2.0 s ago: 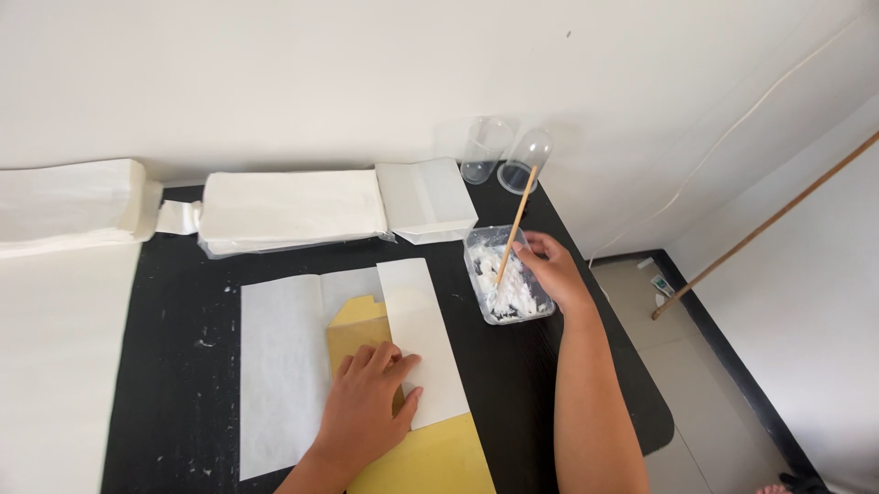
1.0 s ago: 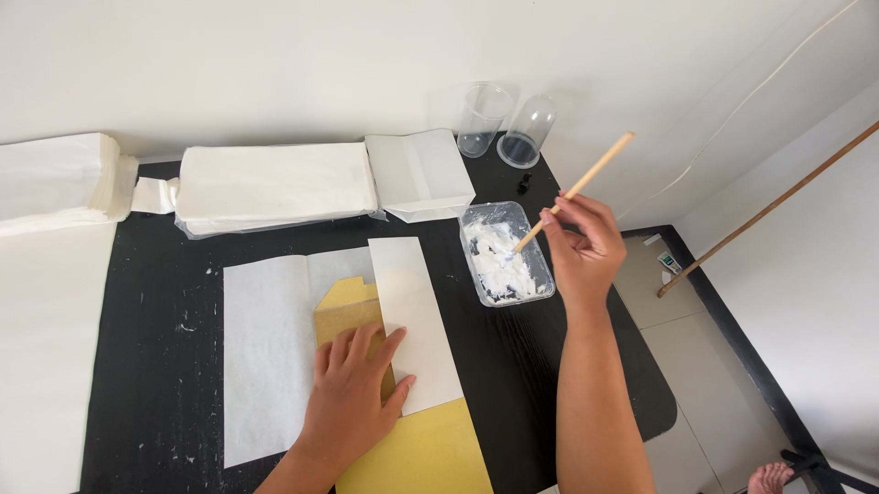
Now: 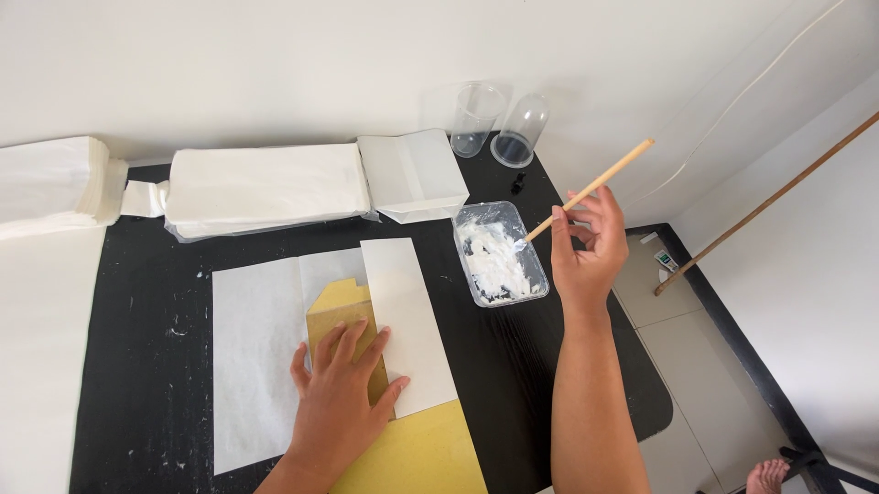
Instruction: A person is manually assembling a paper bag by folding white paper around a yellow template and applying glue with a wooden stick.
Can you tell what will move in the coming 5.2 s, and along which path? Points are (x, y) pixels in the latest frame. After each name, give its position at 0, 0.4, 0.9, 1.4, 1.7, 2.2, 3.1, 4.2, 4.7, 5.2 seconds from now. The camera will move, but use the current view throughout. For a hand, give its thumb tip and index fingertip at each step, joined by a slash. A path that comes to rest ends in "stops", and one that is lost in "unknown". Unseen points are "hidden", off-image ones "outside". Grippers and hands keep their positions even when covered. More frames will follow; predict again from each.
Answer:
wooden glue stick: (582, 195) (640, 205) (559, 215) (460, 257) (385, 309) (342, 387) (338, 403) (345, 409) (338, 375) (337, 383)
left hand: (403, 381)/(387, 333) (406, 380)/(381, 331) (412, 379)/(359, 315) (402, 375)/(392, 327) (397, 381)/(389, 328) (360, 384)/(350, 352) (291, 433)/(288, 422) (317, 405)/(288, 358) (400, 375)/(389, 323) (309, 395)/(308, 407)
right hand: (558, 211)/(593, 186) (625, 203)/(676, 191) (566, 210)/(565, 219) (462, 252)/(465, 253) (352, 315)/(358, 304) (293, 407)/(298, 406) (281, 426)/(290, 426) (287, 435)/(301, 433) (293, 391)/(291, 403) (289, 409)/(289, 416)

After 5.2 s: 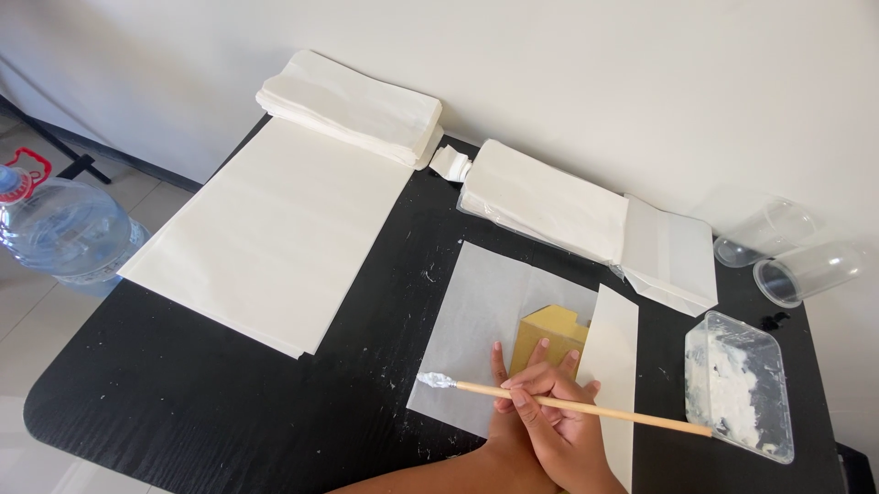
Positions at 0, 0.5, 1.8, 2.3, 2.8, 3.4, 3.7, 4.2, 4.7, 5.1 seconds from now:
wooden glue stick: (566, 405) (558, 420) (570, 393) (563, 398) (563, 400) (569, 393) (577, 389) (607, 346) (559, 313) (551, 317)
left hand: (501, 392)/(491, 401) (522, 399)/(542, 370) (551, 411)/(569, 361) (506, 373)/(560, 346) (500, 383)/(500, 371) (533, 415)/(561, 374) (584, 441)/(591, 376) (600, 457)/(593, 383) (594, 451)/(587, 373) (592, 446)/(581, 376)
right hand: (514, 398)/(506, 403) (507, 409)/(503, 416) (513, 382)/(517, 374) (506, 384)/(512, 380) (509, 382)/(516, 380) (517, 380)/(525, 381) (541, 381)/(548, 386) (576, 337)/(571, 344) (526, 317)/(536, 311) (517, 326)/(526, 317)

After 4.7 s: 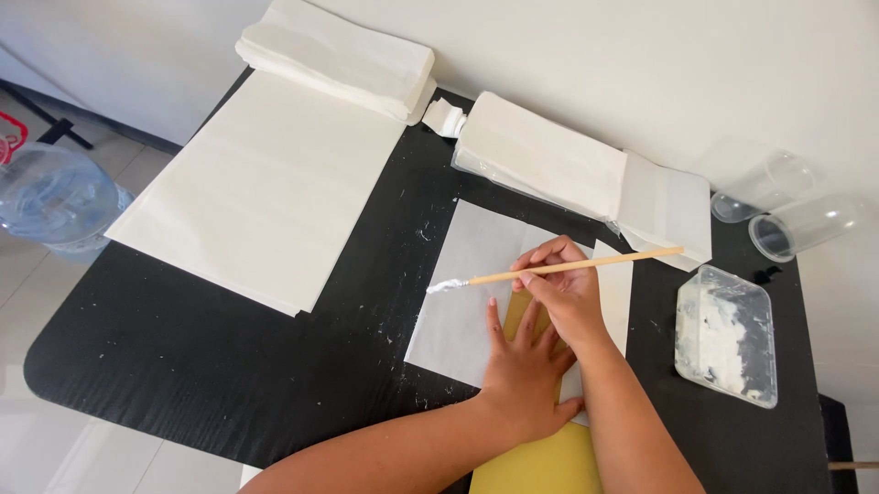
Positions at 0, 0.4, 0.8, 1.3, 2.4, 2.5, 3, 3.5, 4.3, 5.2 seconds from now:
wooden glue stick: (555, 269) (547, 273) (550, 273) (553, 267) (544, 255) (541, 256) (545, 254) (548, 251) (562, 246) (551, 242)
right hand: (522, 273)/(532, 267) (513, 282)/(522, 273) (516, 281)/(525, 268) (518, 273)/(528, 259) (520, 259)/(525, 262) (517, 260)/(521, 262) (520, 253)/(526, 257) (520, 250)/(528, 257) (531, 240)/(539, 248) (529, 235)/(535, 243)

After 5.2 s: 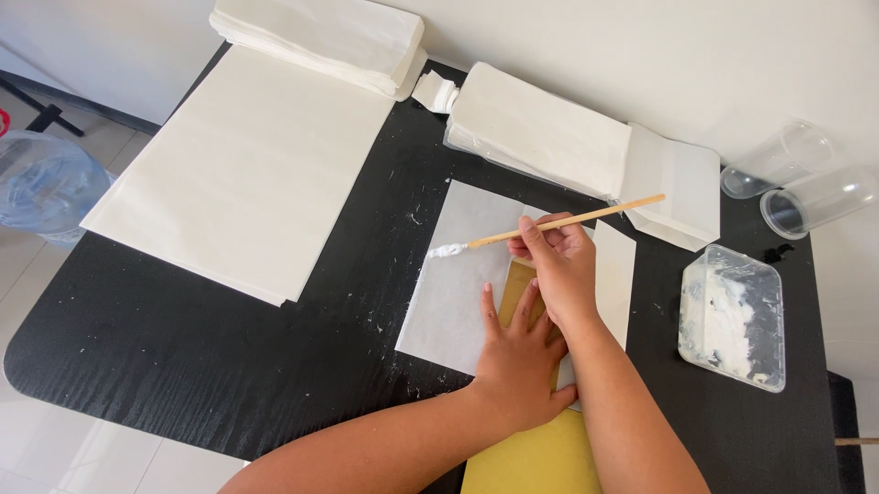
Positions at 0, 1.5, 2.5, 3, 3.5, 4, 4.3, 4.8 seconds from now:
wooden glue stick: (547, 226) (567, 237) (571, 238) (557, 238) (559, 232) (561, 233) (567, 227) (564, 224)
right hand: (524, 220)/(530, 227) (528, 232)/(540, 232) (540, 235)/(551, 237) (532, 239)/(540, 240) (533, 232)/(545, 234) (538, 232)/(551, 231) (542, 223)/(554, 225) (538, 214)/(543, 221)

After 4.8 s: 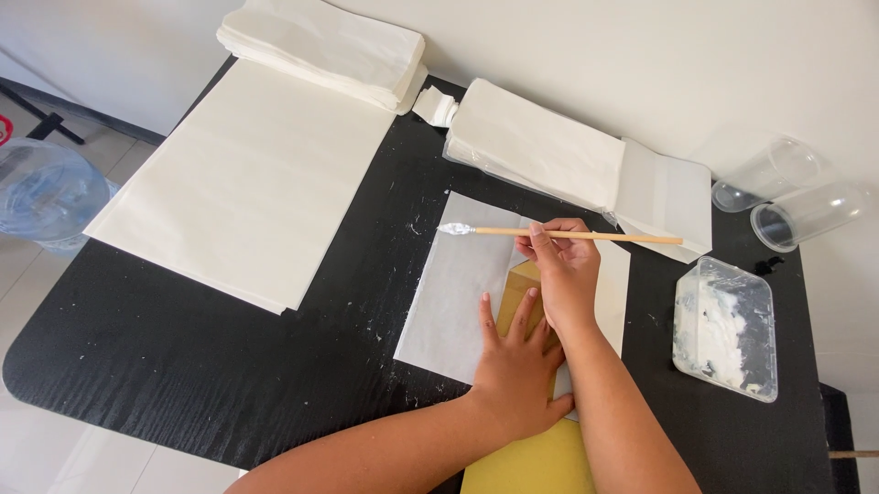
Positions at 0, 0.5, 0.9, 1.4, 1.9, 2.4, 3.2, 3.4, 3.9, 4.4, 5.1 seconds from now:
wooden glue stick: (560, 235) (559, 236) (563, 237) (556, 234) (553, 265) (544, 239) (532, 244) (532, 243) (532, 240) (530, 243) (536, 232)
right hand: (535, 225)/(539, 232) (535, 226)/(540, 235) (538, 225)/(542, 235) (540, 228)/(541, 234) (559, 276)/(538, 277) (558, 267)/(553, 199) (537, 247)/(520, 237) (535, 246)/(521, 236) (536, 244)/(520, 234) (535, 248)/(519, 237) (538, 236)/(524, 224)

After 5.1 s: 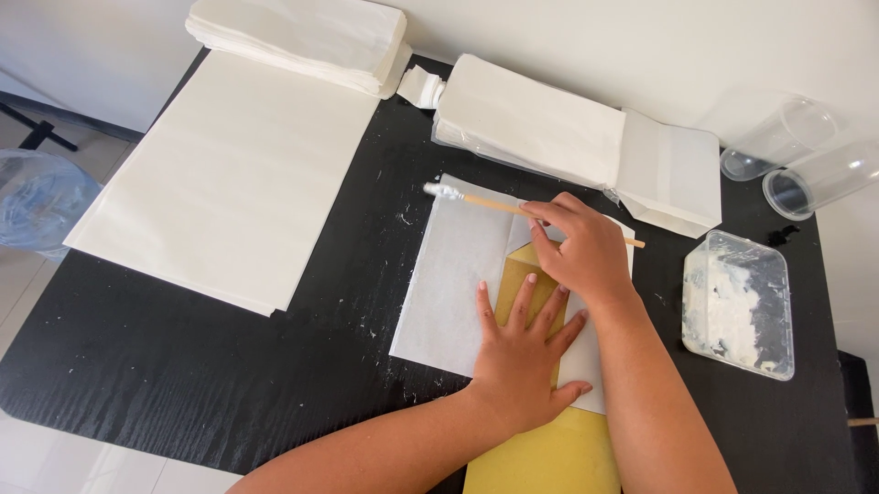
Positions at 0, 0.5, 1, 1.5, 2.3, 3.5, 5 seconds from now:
wooden glue stick: (534, 215) (537, 213) (536, 215) (535, 208) (554, 201) (576, 200) (559, 196)
right hand: (536, 220)/(522, 208) (536, 219)/(525, 205) (533, 220)/(524, 207) (535, 214)/(522, 202) (573, 210)/(540, 200) (585, 199)/(551, 192) (583, 210)/(536, 191)

